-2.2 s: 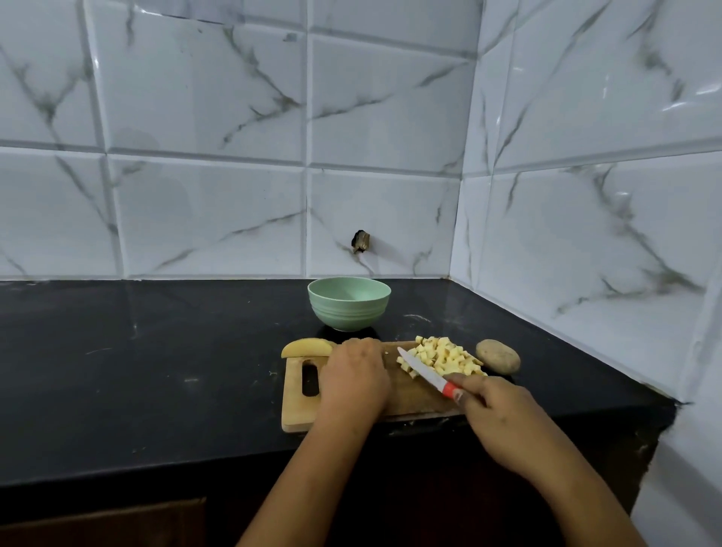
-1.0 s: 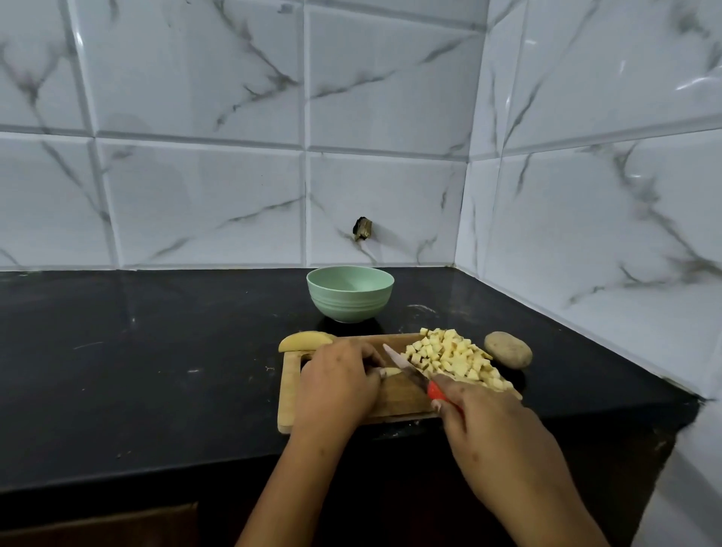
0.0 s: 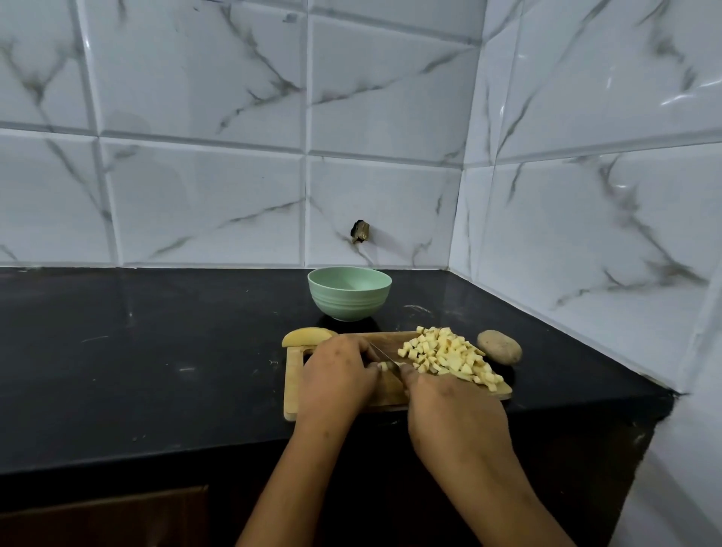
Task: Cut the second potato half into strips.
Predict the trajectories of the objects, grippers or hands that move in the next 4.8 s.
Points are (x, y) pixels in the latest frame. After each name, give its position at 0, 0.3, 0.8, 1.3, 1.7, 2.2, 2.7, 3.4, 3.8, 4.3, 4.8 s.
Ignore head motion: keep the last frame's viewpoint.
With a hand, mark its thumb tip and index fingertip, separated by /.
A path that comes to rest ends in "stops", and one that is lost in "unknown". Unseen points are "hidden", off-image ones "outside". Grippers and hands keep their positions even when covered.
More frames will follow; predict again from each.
red-handled knife: (394, 364) (405, 377) (391, 370) (389, 374) (391, 374) (385, 371) (384, 371) (380, 380) (424, 364) (400, 365) (407, 365)
left hand: (382, 358)/(381, 358) (377, 352)/(375, 353) (372, 354)/(379, 355) (366, 354)/(374, 358) (359, 356)/(370, 359) (356, 357)/(361, 362) (355, 354)/(360, 357) (352, 347)/(353, 355) (354, 348)/(378, 336) (309, 329)/(320, 307) (315, 320)/(320, 317)
right hand: (419, 378)/(397, 337) (421, 382)/(408, 332) (409, 372)/(393, 333) (407, 385)/(392, 338) (409, 381)/(396, 334) (400, 376)/(384, 341) (404, 389)/(386, 347) (407, 403)/(397, 387) (441, 360)/(420, 336) (418, 357)/(401, 337) (421, 359)/(408, 343)

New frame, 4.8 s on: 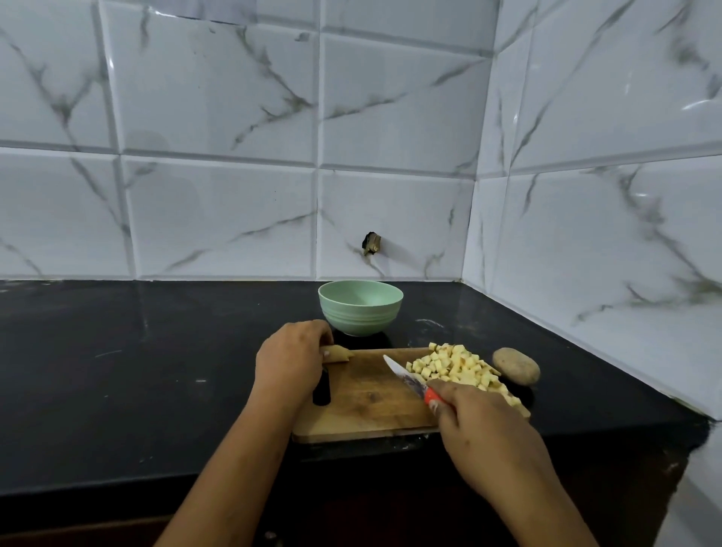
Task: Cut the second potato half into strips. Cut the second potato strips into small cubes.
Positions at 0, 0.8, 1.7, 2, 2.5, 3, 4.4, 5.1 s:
red-handled knife: (419, 387) (420, 392) (436, 387) (431, 388) (414, 369) (397, 364) (477, 391) (451, 409)
peeled potato slice: hidden hidden (374, 379) (381, 384) (388, 374) (387, 378) (382, 378) hidden
left hand: (324, 337)/(330, 333) (310, 342)/(330, 338) (373, 364)/(369, 347) (373, 386)/(376, 360) (395, 371)/(384, 368) (391, 373)/(380, 360) (399, 379)/(391, 349) (359, 363)/(394, 352)
right hand: (433, 381)/(420, 363) (433, 392)/(421, 369) (453, 383)/(441, 363) (448, 384)/(438, 351) (426, 362)/(412, 359) (409, 358)/(406, 354) (490, 389)/(469, 366) (467, 417)/(462, 370)

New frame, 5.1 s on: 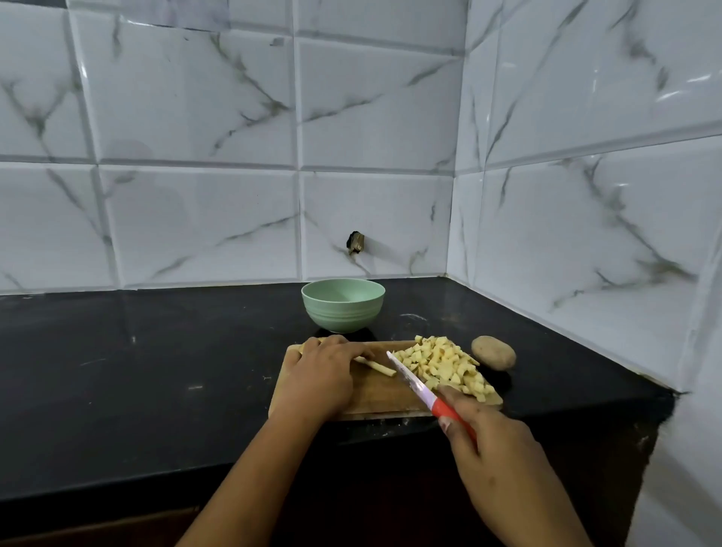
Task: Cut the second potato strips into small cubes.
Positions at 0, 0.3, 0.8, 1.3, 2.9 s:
red-handled knife: (426, 395) (423, 404) (422, 403) (409, 384) (386, 376)
thin potato strip: (376, 365) (382, 373) (391, 381) (387, 381) (381, 380)
left hand: (341, 357)/(375, 345) (376, 364)/(372, 362) (387, 368)/(384, 366) (385, 368)/(387, 366) (385, 372)/(385, 372)
right hand: (441, 401)/(437, 357) (434, 412)/(438, 360) (434, 410)/(429, 357) (425, 401)/(405, 352) (413, 408)/(391, 351)

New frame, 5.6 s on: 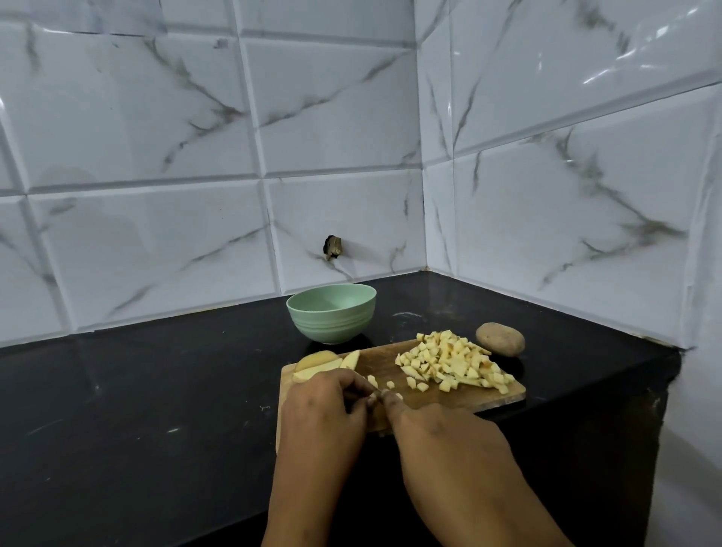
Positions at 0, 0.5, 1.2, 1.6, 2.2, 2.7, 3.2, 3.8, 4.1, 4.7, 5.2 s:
red-handled knife: (380, 394) (377, 394) (400, 400) (416, 383) (415, 394) (435, 386) (416, 389) (395, 388) (382, 381) (370, 381) (365, 380)
peeled potato slice: (351, 360) (351, 360) (351, 360) (353, 359) (355, 364) (379, 390) (381, 391) (377, 393) (378, 390) hidden hidden
left hand: (376, 388)/(388, 392) (368, 391)/(378, 391) (352, 373)/(368, 364) (361, 376)/(354, 347) (359, 375)/(353, 366) (377, 377)/(371, 377) (370, 374)/(378, 365) (373, 373)/(376, 362) (374, 372)/(376, 366) (374, 374)/(371, 375) (367, 378)/(370, 379)
right hand: (393, 434)/(348, 386) (407, 427)/(371, 363) (412, 398)/(387, 347) (428, 379)/(407, 360) (427, 391)/(404, 372) (443, 378)/(422, 353) (429, 383)/(403, 345) (424, 411)/(392, 350) (409, 411)/(382, 354) (399, 405)/(376, 359) (392, 408)/(371, 363)

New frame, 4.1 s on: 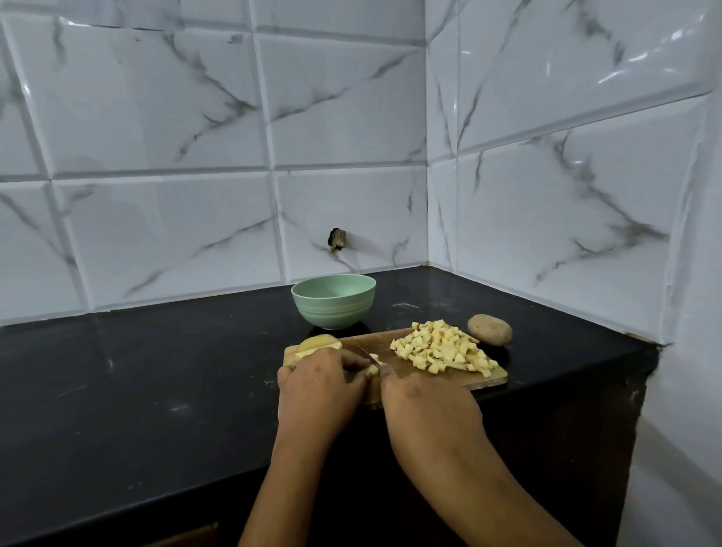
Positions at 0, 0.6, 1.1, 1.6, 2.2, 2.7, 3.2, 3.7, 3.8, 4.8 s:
red-handled knife: (376, 361) (365, 360) (360, 360) (360, 362) (358, 360) (364, 369) (377, 364) (414, 371) (425, 364) (391, 364)
left hand: (369, 353)/(371, 348) (368, 355)/(366, 357) (362, 358)/(365, 360) (362, 364)/(366, 363) (361, 363)/(365, 364) (354, 366)/(360, 362) (347, 370)/(367, 354) (353, 353)/(356, 353) (373, 357)/(363, 358) (364, 351)/(365, 347)
right hand: (399, 388)/(377, 336) (389, 382)/(371, 341) (383, 384)/(366, 344) (384, 388)/(366, 347) (380, 385)/(363, 350) (394, 402)/(368, 350) (401, 372)/(375, 342) (428, 363)/(407, 354) (438, 357)/(417, 348) (404, 358)/(387, 331)

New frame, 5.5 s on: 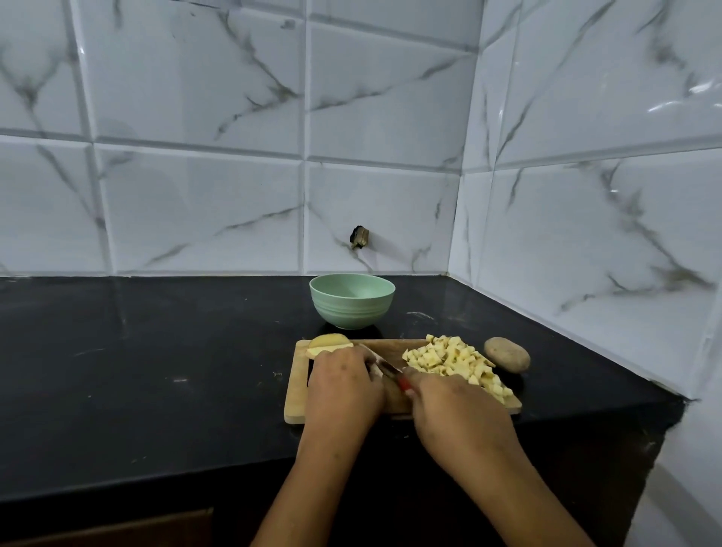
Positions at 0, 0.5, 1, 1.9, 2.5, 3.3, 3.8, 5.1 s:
red-handled knife: (394, 373) (411, 378) (434, 394) (415, 385) (400, 383) (428, 391) (418, 379) (390, 383)
left hand: (374, 355)/(377, 345) (380, 356)/(373, 331) (373, 362)/(403, 346) (392, 362)/(385, 362) (387, 360)/(391, 358) (374, 348)/(367, 344) (360, 357)/(359, 354) (359, 353)/(364, 346)
right hand: (413, 374)/(395, 354) (426, 374)/(410, 348) (448, 390)/(424, 372) (433, 393)/(417, 342) (424, 407)/(405, 346) (445, 394)/(428, 347) (438, 379)/(421, 338) (413, 391)/(402, 358)

